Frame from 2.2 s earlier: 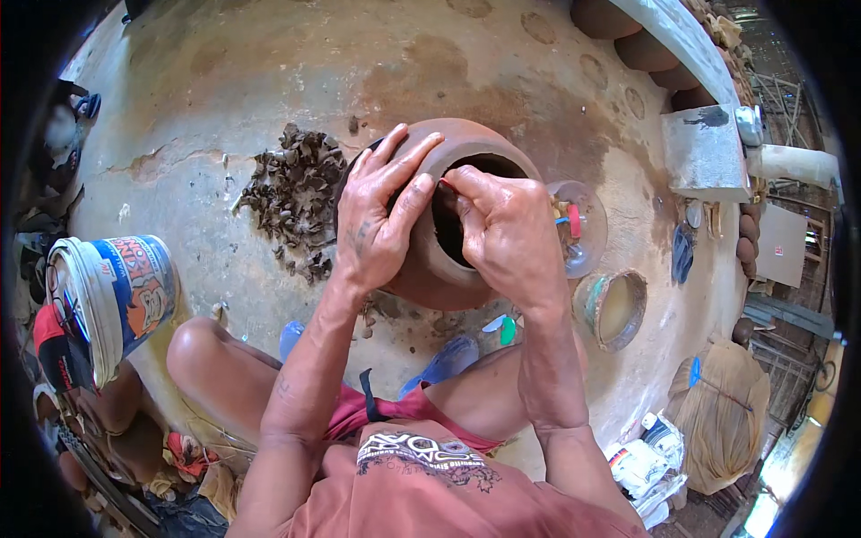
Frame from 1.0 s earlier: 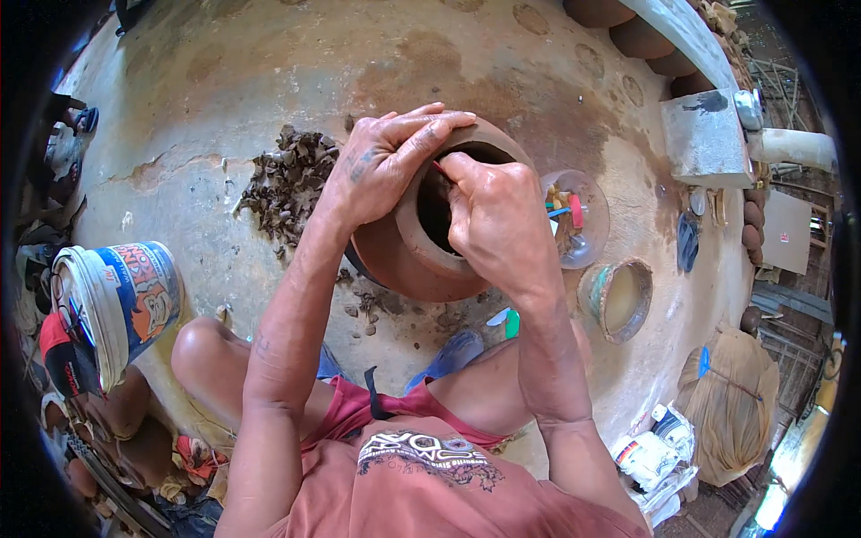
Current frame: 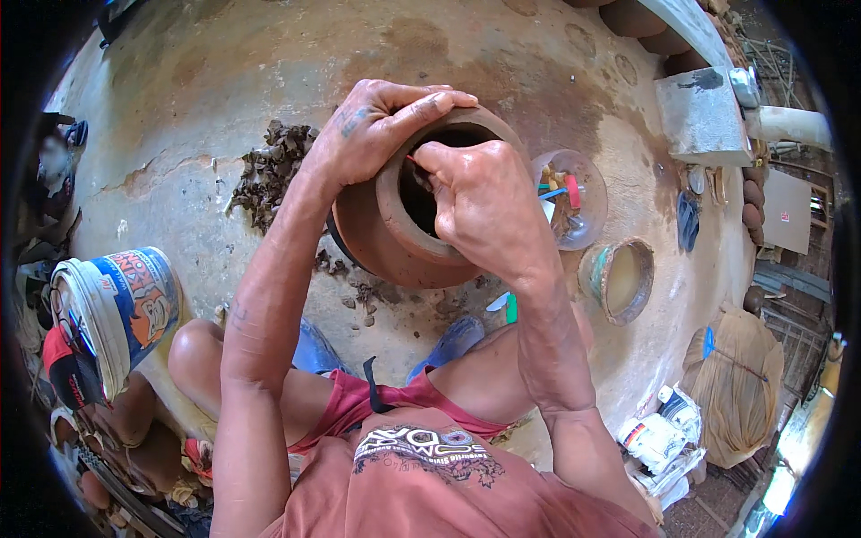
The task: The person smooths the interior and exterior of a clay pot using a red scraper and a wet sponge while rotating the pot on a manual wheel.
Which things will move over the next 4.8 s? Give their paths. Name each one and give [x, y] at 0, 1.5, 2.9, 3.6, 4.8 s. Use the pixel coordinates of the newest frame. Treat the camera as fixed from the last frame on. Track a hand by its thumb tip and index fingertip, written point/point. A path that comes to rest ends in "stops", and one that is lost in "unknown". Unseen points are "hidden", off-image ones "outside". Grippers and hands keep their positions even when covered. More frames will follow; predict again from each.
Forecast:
black pottery wheel: [340, 242] [362, 262] [370, 268] hidden hidden
red plastic scraper: [414, 163] [465, 149] [407, 175] [427, 143] [398, 182]
left hand: [449, 103]/[466, 105] [296, 169]/[277, 140] [415, 111]/[442, 102] [358, 175]/[349, 133] [392, 117]/[419, 101]
right hand: [438, 186]/[425, 172] [475, 144]/[482, 135] [426, 183]/[415, 176] [444, 152]/[436, 140] [430, 191]/[401, 177]

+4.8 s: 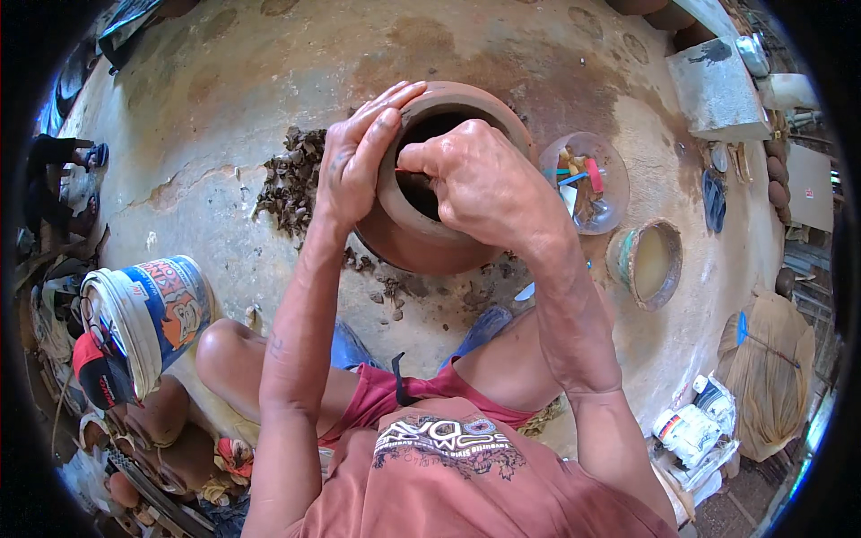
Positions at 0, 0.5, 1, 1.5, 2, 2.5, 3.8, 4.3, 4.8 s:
brown clay pot: [444, 179] [434, 179] [426, 187] [422, 184] [434, 181] stops
black pottery wheel: hidden [374, 256] [383, 274] [328, 194] [361, 232] [394, 268] [400, 272] [399, 271] [390, 272]
red plastic scraper: [405, 171] [431, 192] [423, 117] [446, 119] [412, 144] [409, 160] [417, 138] [415, 166] [432, 158]
left hand: [393, 110]/[419, 93] [394, 73]/[412, 58] [297, 125]/[298, 89] [398, 188]/[369, 142] [390, 177]/[377, 130] [390, 123]/[407, 96] [387, 134]/[398, 104] [390, 120]/[409, 98] [371, 105]/[388, 88]
right hand: [437, 177]/[408, 167] [467, 185]/[432, 177] [437, 120]/[440, 93] [440, 128]/[448, 124] [424, 154]/[415, 144] [430, 168]/[414, 159] [438, 147]/[419, 133] [439, 167]/[420, 158] [464, 158]/[440, 148]

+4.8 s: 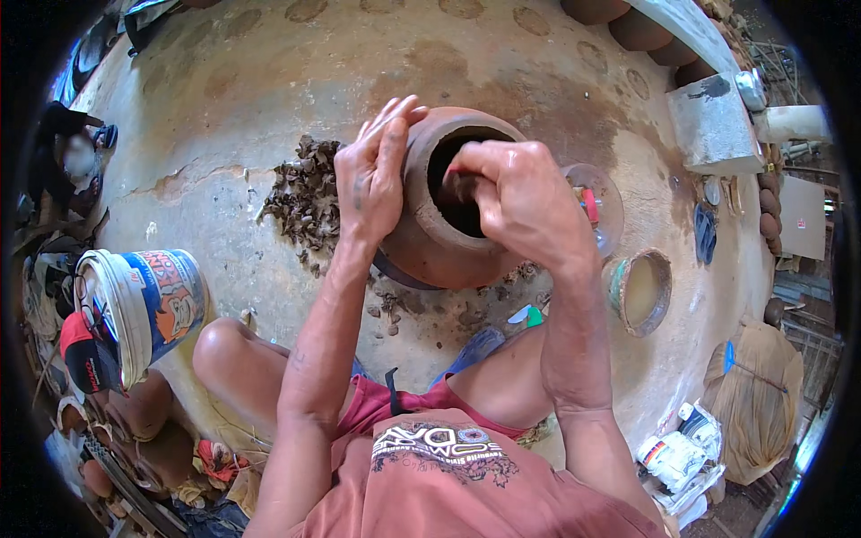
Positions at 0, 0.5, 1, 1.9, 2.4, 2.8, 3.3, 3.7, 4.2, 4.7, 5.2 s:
black pottery wheel: [406, 278] [434, 285] [424, 286] [403, 281] [410, 292] [437, 300] [439, 296] [437, 289] [421, 283] stops
red plastic scraper: [452, 178] [451, 142] [435, 167] [458, 205] [457, 145] [463, 147] [442, 162] [431, 172] [429, 203] [464, 144] [431, 169]
left hand: [400, 121]/[415, 108] [412, 167]/[411, 137] [408, 156]/[414, 133] [430, 125]/[443, 112] [324, 144]/[319, 112] [403, 191]/[381, 145] [417, 183]/[413, 139] [409, 161]/[422, 128] [433, 126]/[459, 115] [408, 143]/[425, 119] [422, 131]/[444, 116]
right hand: [481, 180]/[460, 168] [461, 161]/[452, 140] [456, 169]/[439, 162] [488, 194]/[460, 186] [475, 142]/[476, 129] [463, 153]/[470, 148] [442, 167]/[441, 161] [443, 180]/[435, 171] [450, 211]/[449, 205] [462, 151]/[462, 143] [445, 177]/[440, 173]

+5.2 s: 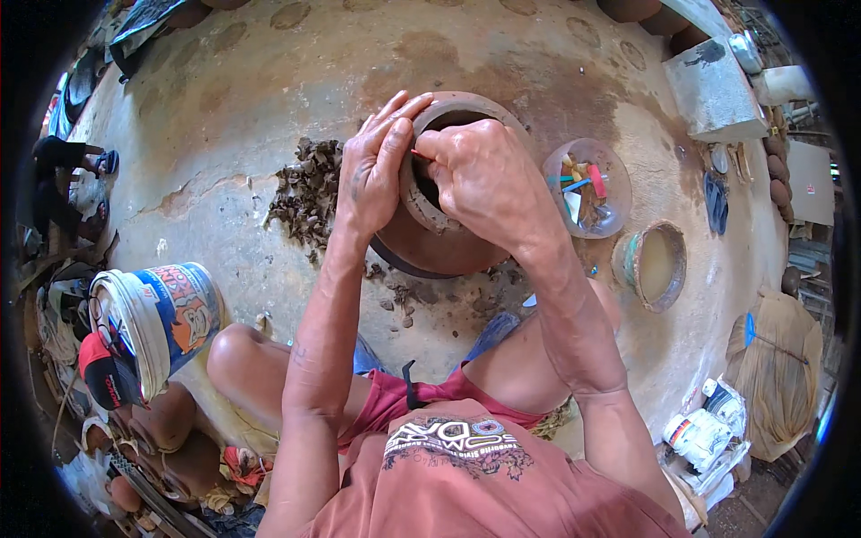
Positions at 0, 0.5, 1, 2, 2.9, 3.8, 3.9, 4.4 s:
red plastic scraper: [420, 155] [438, 154] [415, 163] [448, 123] [419, 173] [449, 145] [439, 135] [431, 127]
left hand: [407, 118]/[429, 101] [379, 105]/[406, 91] [393, 155]/[396, 119] [389, 156]/[386, 122] [404, 119]/[425, 100] [397, 80]/[416, 72] [375, 110]/[390, 94] [395, 138]/[407, 112]
right hand: [435, 161]/[430, 158] [451, 161]/[445, 151] [435, 167]/[423, 159] [447, 133]/[451, 127] [441, 177]/[426, 167] [467, 152]/[451, 145] [455, 139]/[446, 131] [443, 138]/[431, 129]

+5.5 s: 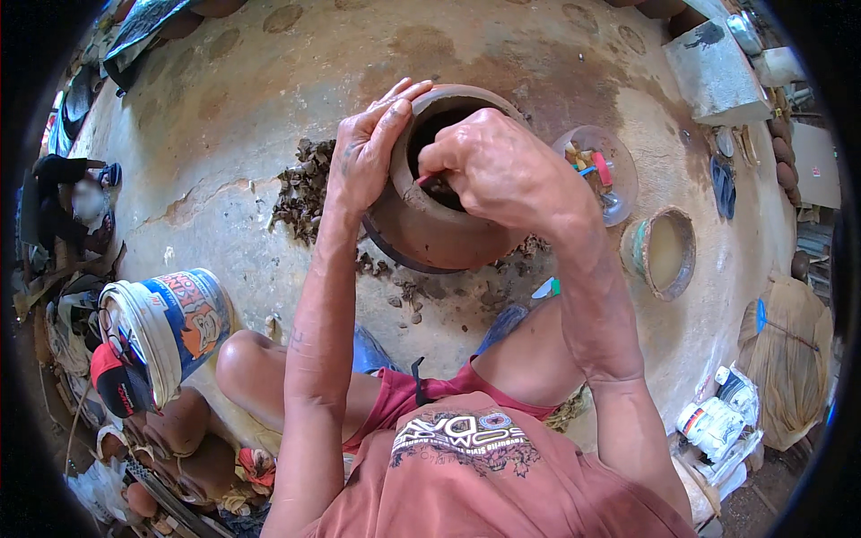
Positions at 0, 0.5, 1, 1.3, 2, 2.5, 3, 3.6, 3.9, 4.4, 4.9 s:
brown clay pot: [449, 178] [449, 179] [449, 179] [447, 170] [459, 168] [452, 172] [454, 177] [448, 172] [447, 168] [436, 159] [388, 150]
black pottery wheel: [410, 264] [418, 272] [418, 272] [414, 266] [419, 265] [421, 264] [435, 266] [433, 257] [470, 218] stops
red plastic scraper: [429, 179] [487, 73] [557, 66] [537, 53] [508, 59] [565, 104] [572, 97] [729, 250] [706, 274] [588, 276] [558, 263]
left hand: [405, 99]/[429, 89] [468, 123]/[420, 40] [284, 154]/[259, 152] [373, 142]/[375, 101] [382, 154]/[393, 117] [387, 62]/[450, 71] [410, 66]/[442, 65] [462, 79]/[465, 69] [445, 75]/[444, 64] [410, 68]/[408, 52] [316, 54]/[319, 42]
right hand: [456, 170]/[432, 166] [507, 76]/[493, 55] [561, 58]/[575, 28] [586, 71]/[547, 40] [618, 106]/[518, 49] [615, 205]/[582, 101] [617, 168]/[589, 92] [739, 293]/[732, 242] [711, 295]/[712, 269] [586, 272]/[586, 265] [558, 264]/[570, 250]

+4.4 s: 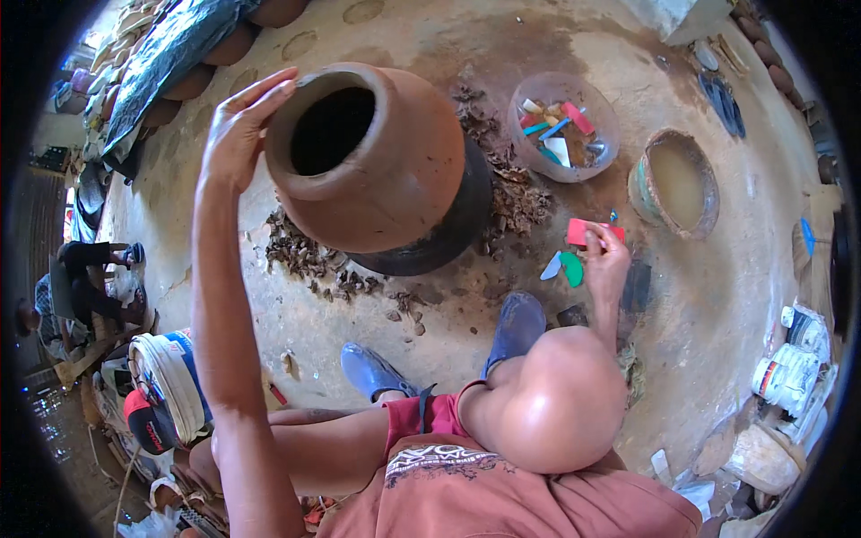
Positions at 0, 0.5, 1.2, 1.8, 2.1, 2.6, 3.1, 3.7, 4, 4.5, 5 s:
brown clay pot: [366, 157] [331, 167] [292, 173] [450, 118] [468, 108] [466, 103] [472, 101] [482, 92] [498, 82] [463, 97] [484, 83]
black pottery wheel: [433, 222] [433, 222] [433, 222] [384, 214] [403, 205] [407, 200] [405, 199] [416, 187] [429, 179] [394, 203] [409, 199]
red plastic scraper: [593, 234] [564, 234] [568, 226] [568, 226] [568, 226] hidden hidden hidden hidden hidden hidden
dark metal knife: hidden [619, 310] [613, 304] [607, 299] [506, 260] [384, 250] [376, 239] [373, 241] [378, 239] [384, 241] [394, 238]
left hand: [289, 85]/[294, 74] [223, 107]/[232, 97] [238, 222]/[234, 207] [379, 244]/[365, 242] [410, 245]/[384, 237] [413, 244]/[417, 244] [396, 234]/[394, 235] [427, 241]/[434, 246] [456, 243]/[465, 251] [372, 224]/[376, 230] [346, 163]/[344, 170]
right hand: [590, 232]/[590, 224] [565, 235]/[574, 216] [629, 264]/[640, 258] [599, 317]/[602, 299] [552, 282]/[544, 257] [430, 260]/[416, 236] [423, 255]/[411, 230] [416, 253]/[405, 229] [419, 249]/[408, 227] [433, 250]/[416, 230] [441, 245]/[429, 228]

